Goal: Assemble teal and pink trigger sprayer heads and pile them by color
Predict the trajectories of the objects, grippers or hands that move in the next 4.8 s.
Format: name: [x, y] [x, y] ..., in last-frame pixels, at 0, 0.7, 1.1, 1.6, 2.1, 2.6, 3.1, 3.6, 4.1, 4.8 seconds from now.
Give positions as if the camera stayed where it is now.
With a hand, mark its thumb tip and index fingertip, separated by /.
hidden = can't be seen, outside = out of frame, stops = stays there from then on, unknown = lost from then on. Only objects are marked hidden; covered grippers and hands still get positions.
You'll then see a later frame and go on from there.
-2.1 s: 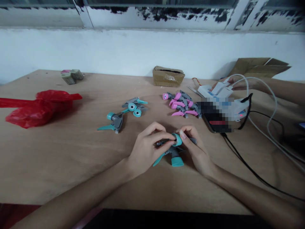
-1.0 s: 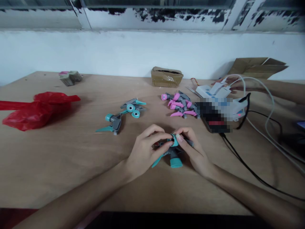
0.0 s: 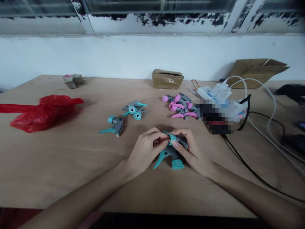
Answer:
teal and grey trigger sprayer head: [176, 141] [173, 140] [123, 106] [118, 112] stops
teal and grey trigger sprayer head: [116, 125] [116, 125] [116, 125] [116, 125] [122, 131] [126, 131] [138, 130] [178, 137] [177, 139] [177, 140]
left hand: [168, 142]/[169, 143] [171, 140]/[168, 131] [121, 105]/[118, 101] [116, 111]/[112, 107] [116, 130]/[113, 125] [123, 129]/[123, 124] [135, 133]/[131, 122] [176, 138]/[172, 130] [170, 138]/[171, 132] [171, 140]/[170, 134]
right hand: [174, 144]/[173, 136] [168, 149]/[172, 135] [169, 148]/[175, 128] [166, 156]/[169, 141] [166, 154]/[169, 141] [168, 152]/[170, 141] [172, 149]/[173, 132] [177, 140]/[171, 129] [175, 141]/[170, 130] [176, 143]/[169, 132]

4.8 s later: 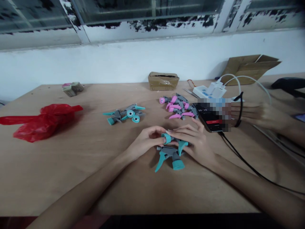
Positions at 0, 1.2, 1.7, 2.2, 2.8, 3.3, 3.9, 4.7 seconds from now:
left hand: [169, 141]/[168, 136] [168, 144]/[169, 138] [166, 143]/[170, 139] [165, 141]/[170, 138] [166, 140]/[170, 137] [165, 140]/[169, 138] [163, 141]/[168, 138] [167, 141]/[170, 136]

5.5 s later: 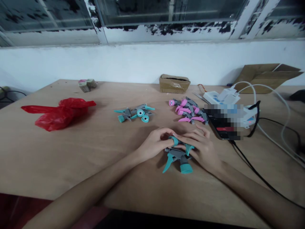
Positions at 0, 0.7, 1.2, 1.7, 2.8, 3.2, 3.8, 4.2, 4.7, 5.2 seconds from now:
teal and grey trigger sprayer head: [182, 144] [182, 143] [183, 143] [182, 143] [180, 142] [181, 142] [184, 137] [185, 139] [186, 140] [187, 141]
left hand: [174, 143]/[178, 140] [175, 141]/[180, 140] [176, 142]/[179, 137] [174, 141]/[180, 137] [171, 139]/[171, 141] [172, 139]/[170, 142] [170, 133]/[172, 138] [175, 136]/[174, 138] [174, 138]/[176, 137] [174, 141]/[177, 141]

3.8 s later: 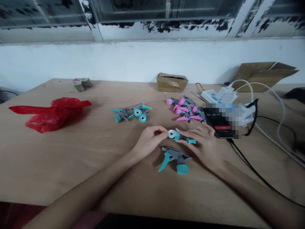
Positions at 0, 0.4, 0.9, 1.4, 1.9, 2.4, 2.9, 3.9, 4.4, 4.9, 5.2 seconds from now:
teal and grey trigger sprayer head: [175, 158] [175, 158] [175, 158] [175, 158] [175, 158] [175, 158] [175, 161] [183, 148] [181, 146] stops
teal and grey trigger sprayer head: [182, 137] [183, 139] [184, 140] [185, 141] [185, 141] [184, 141] [122, 129] [128, 126] stops
left hand: [168, 133]/[170, 138] [173, 136]/[172, 138] [172, 138]/[174, 137] [172, 141]/[175, 141] [174, 141]/[177, 140] [182, 146]/[180, 134] [117, 134]/[114, 130] [180, 154]/[181, 147] [181, 149]/[178, 144] [180, 149]/[177, 143] [177, 151]/[175, 144]
right hand: [182, 141]/[177, 132] [181, 143]/[177, 133] [180, 144]/[177, 134] [181, 146]/[176, 137] [180, 146]/[176, 136] [181, 146]/[178, 134] [173, 170]/[170, 144] [178, 162]/[177, 146] [174, 158]/[176, 144] [173, 154]/[174, 143] [171, 158]/[173, 145]

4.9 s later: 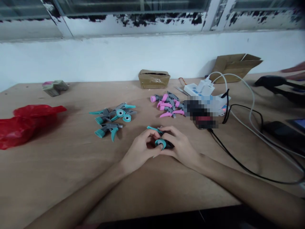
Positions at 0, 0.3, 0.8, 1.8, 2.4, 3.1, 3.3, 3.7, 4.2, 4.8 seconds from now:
left hand: [163, 147]/[160, 141] [160, 149]/[158, 143] [160, 148]/[159, 143] [159, 148]/[160, 144] [157, 146]/[160, 148] [154, 147]/[154, 151] [151, 143]/[151, 147] [151, 139]/[152, 143] [155, 144]/[155, 147] [159, 148]/[160, 147]
right hand: [157, 153]/[157, 141] [155, 157]/[156, 144] [158, 151]/[155, 142] [158, 150]/[157, 142] [161, 146]/[164, 142] [159, 146]/[164, 142] [158, 146]/[165, 142] [158, 146]/[165, 138] [160, 146]/[158, 136] [160, 150]/[160, 142]

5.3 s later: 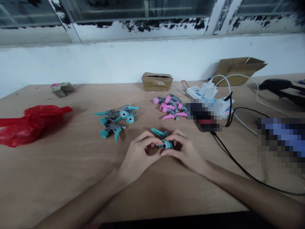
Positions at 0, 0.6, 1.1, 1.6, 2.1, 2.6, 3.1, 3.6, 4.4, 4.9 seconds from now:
teal and grey trigger sprayer head: [169, 143] [169, 143] [165, 144] [152, 131] [116, 132] [118, 133] [118, 130] stops
pink and grey trigger sprayer head: [178, 114] [178, 114] [178, 114] [178, 114] [178, 114] [178, 114] [178, 114] [184, 111] [169, 138] [168, 144]
left hand: [162, 150]/[164, 148] [161, 148]/[163, 146] [164, 154]/[169, 142] [150, 139]/[152, 131] [113, 141]/[113, 133] [113, 141]/[115, 132] [173, 119]/[172, 113] [184, 113]/[180, 115] [159, 140]/[161, 136] [161, 145]/[162, 140]
right hand: [161, 152]/[164, 146] [161, 150]/[164, 145] [160, 152]/[166, 148] [166, 143]/[166, 135] [162, 147]/[163, 144] [170, 148]/[169, 148] [193, 153]/[188, 141] [192, 135]/[195, 118] [166, 141]/[161, 133] [166, 146]/[159, 139]

